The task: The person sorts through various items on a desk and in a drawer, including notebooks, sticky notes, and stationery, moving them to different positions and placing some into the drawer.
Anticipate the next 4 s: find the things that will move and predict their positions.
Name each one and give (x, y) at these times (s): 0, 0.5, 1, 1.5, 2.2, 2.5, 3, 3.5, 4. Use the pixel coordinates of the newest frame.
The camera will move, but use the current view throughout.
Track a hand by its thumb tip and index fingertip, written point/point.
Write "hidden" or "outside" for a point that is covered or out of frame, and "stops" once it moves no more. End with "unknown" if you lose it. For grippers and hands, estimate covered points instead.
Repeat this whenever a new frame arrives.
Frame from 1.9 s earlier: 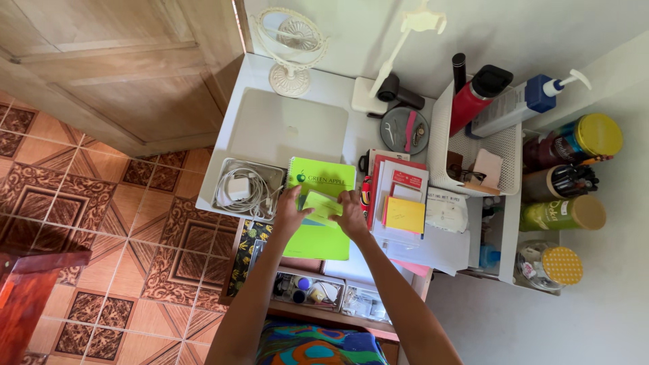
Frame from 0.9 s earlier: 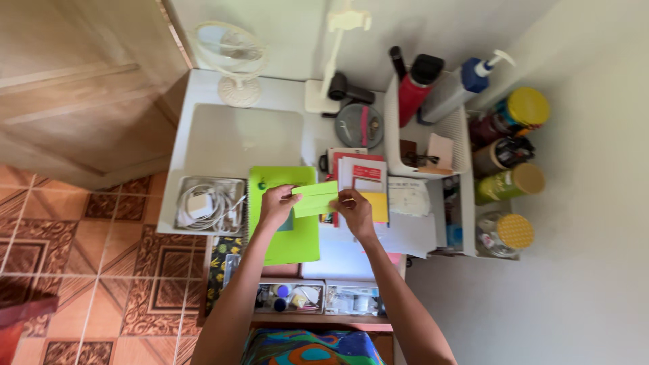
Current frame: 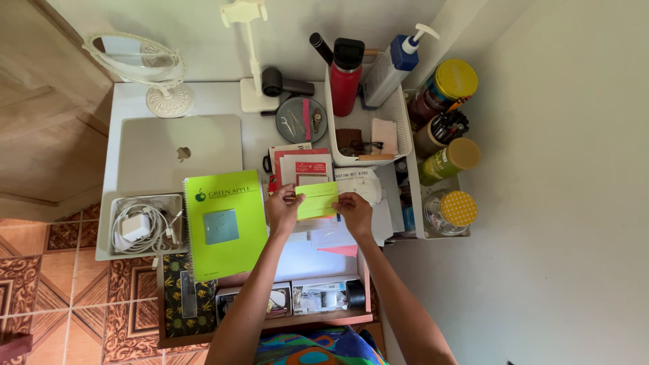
blue sticky note pad: (220, 226) (220, 226) (220, 226) (220, 226) (223, 233) (226, 229) (288, 197) (312, 198) (312, 202)
left hand: (303, 196)/(295, 185) (302, 196)/(293, 190) (285, 204)/(279, 197) (223, 238)/(198, 220) (228, 247)/(209, 224) (228, 237)/(220, 232) (275, 202)/(271, 193) (300, 192)/(298, 183) (299, 194)/(298, 185)
right hand: (335, 204)/(339, 198) (330, 204)/(335, 200) (332, 199)/(337, 196) (241, 237)/(244, 214) (241, 243)/(240, 215) (244, 227)/(248, 215) (303, 200)/(312, 190) (331, 209)/(330, 209) (327, 210)/(331, 211)

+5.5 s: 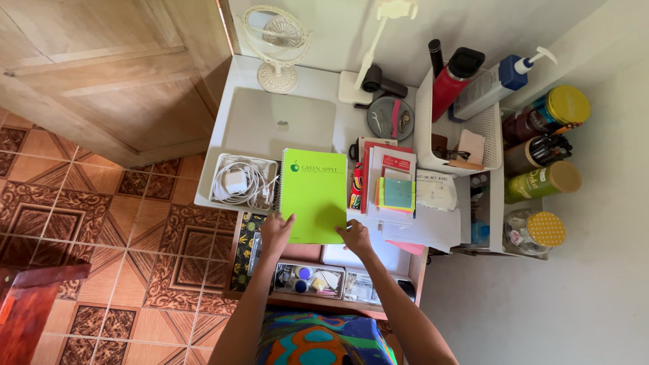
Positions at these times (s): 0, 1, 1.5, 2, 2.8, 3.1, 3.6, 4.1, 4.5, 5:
large Green Apple spiral notebook: (312, 197) (315, 196) (344, 219) (403, 277) (382, 280) (375, 248) (374, 240) (377, 242) (377, 242) (389, 252)
left hand: (293, 218)/(284, 221) (299, 215)/(277, 208) (328, 247)/(329, 238) (343, 279)/(342, 264) (334, 277)/(333, 266) (336, 245)/(338, 236) (338, 240)/(339, 227) (341, 251)/(341, 236) (339, 254)/(336, 235) (293, 240)/(276, 228)
right hand: (336, 228)/(345, 227) (345, 234)/(343, 230) (366, 261)/(364, 253) (433, 284)/(427, 270) (409, 285)/(409, 273) (402, 246)/(406, 236) (395, 246)/(399, 244) (388, 267)/(399, 249) (386, 265)/(395, 248) (359, 245)/(360, 240)

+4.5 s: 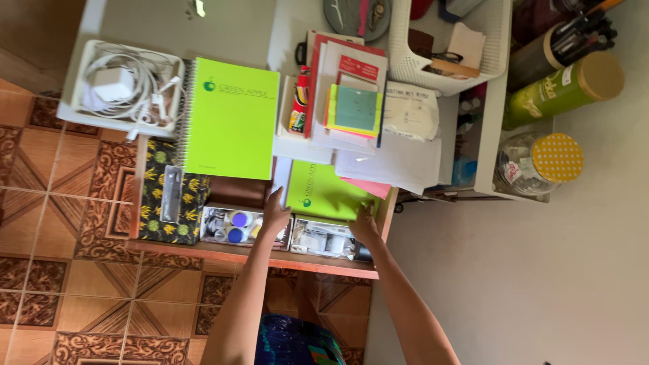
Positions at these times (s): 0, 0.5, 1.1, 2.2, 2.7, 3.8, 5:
large Green Apple spiral notebook: (331, 191) (298, 198) stops
small Green Apple spiral notebook: (231, 119) (231, 119) (228, 130) (283, 202) (302, 229) (326, 192) (337, 193)
left hand: (287, 208)/(284, 185) (199, 186)/(175, 170) (194, 181)/(189, 179) (229, 202)/(227, 192) (258, 228)/(257, 221) (291, 206)/(284, 188) (236, 203)/(223, 192)
right hand: (348, 221)/(361, 200) (301, 193)/(305, 187) (264, 175)/(278, 171) (337, 212)/(333, 206) (350, 220)/(349, 215) (357, 197)/(359, 187) (327, 231)/(338, 216)

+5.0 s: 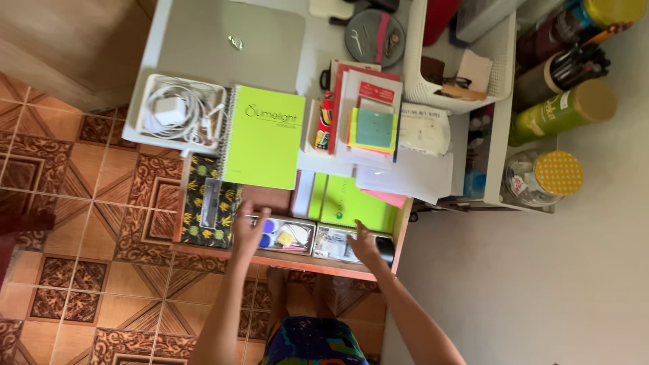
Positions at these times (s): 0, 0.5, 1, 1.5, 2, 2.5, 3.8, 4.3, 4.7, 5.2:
green Limelight spiral notebook: (263, 137) (255, 139) (250, 168) (255, 200) (308, 256) (349, 203) (360, 199) (323, 209) stops
left hand: (268, 212)/(256, 202) (221, 189)/(216, 173) (234, 201)/(235, 206) (224, 204)/(245, 207) (274, 251)/(275, 241) (304, 205)/(309, 200) (317, 215)/(317, 201) (224, 200)/(215, 187) (217, 187)/(213, 176) (217, 183)/(218, 176)
right hand: (347, 237)/(356, 223) (289, 185)/(290, 184) (296, 207)/(289, 209) (299, 230)/(300, 224) (355, 254)/(350, 246) (372, 206)/(374, 202) (368, 230)/(371, 205) (290, 191)/(294, 183) (279, 184)/(284, 187) (284, 174)/(286, 165)

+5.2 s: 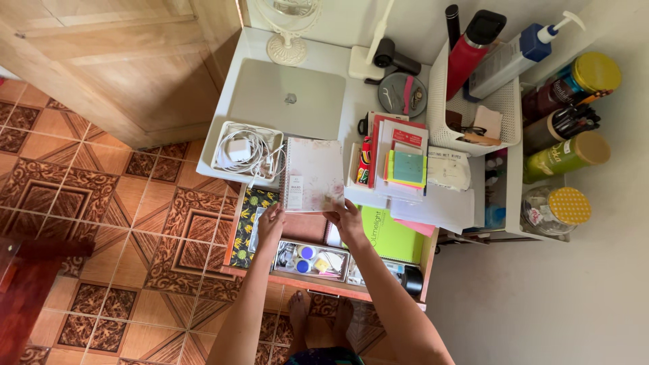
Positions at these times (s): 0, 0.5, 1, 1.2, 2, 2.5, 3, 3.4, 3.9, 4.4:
white floral spiral notebook: (313, 175) (330, 205) (371, 248) (374, 250) (380, 230) (382, 231) (389, 232) (387, 230) (392, 233) (392, 233)
salmon pink spiral notebook: hidden (313, 170) (313, 170) (313, 170) (313, 170) (313, 170) (313, 170) (313, 170) (313, 170) (322, 195)
left hand: (283, 210)/(281, 204) (301, 194)/(303, 188) (341, 244)/(335, 242) (342, 253)/(335, 242) (344, 233)/(345, 224) (347, 236)/(347, 225) (355, 244)/(353, 226) (342, 236)/(331, 223) (282, 206)/(271, 199) (290, 215)/(289, 211)
right hand: (337, 205)/(338, 197) (369, 232)/(365, 216) (410, 245)/(405, 239) (418, 255)/(412, 246) (406, 243)/(408, 231) (395, 254)/(411, 236) (396, 266)/(408, 244) (399, 267)/(407, 244) (337, 213)/(340, 212) (339, 226)/(338, 222)

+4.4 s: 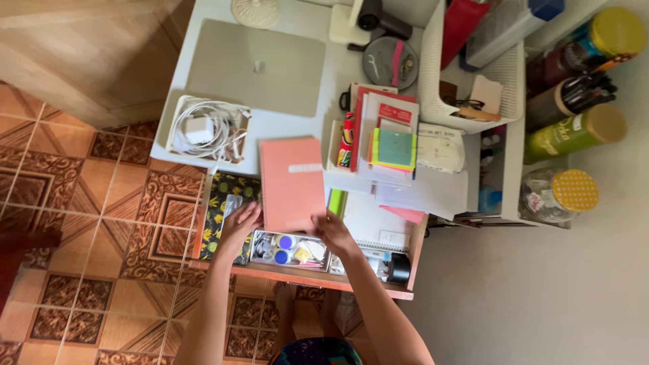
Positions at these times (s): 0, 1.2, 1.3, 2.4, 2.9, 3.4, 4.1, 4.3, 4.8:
salmon pink spiral notebook: (293, 185) (371, 213) (374, 211) (377, 218) (377, 211) (381, 220) stops
left hand: (258, 209)/(258, 203) (333, 219)/(336, 207) (339, 218)/(342, 206) (336, 236)/(341, 213) (338, 235)/(341, 214) (352, 246)/(345, 227) (318, 184)/(321, 167) (303, 173)/(309, 157) (290, 176)/(295, 164)
right hand: (317, 217)/(317, 212) (398, 225)/(409, 207) (399, 225)/(413, 206) (399, 250)/(396, 225) (397, 247)/(397, 221) (395, 264)/(404, 242) (406, 213)/(414, 197) (381, 206)/(389, 188) (336, 184)/(343, 167)

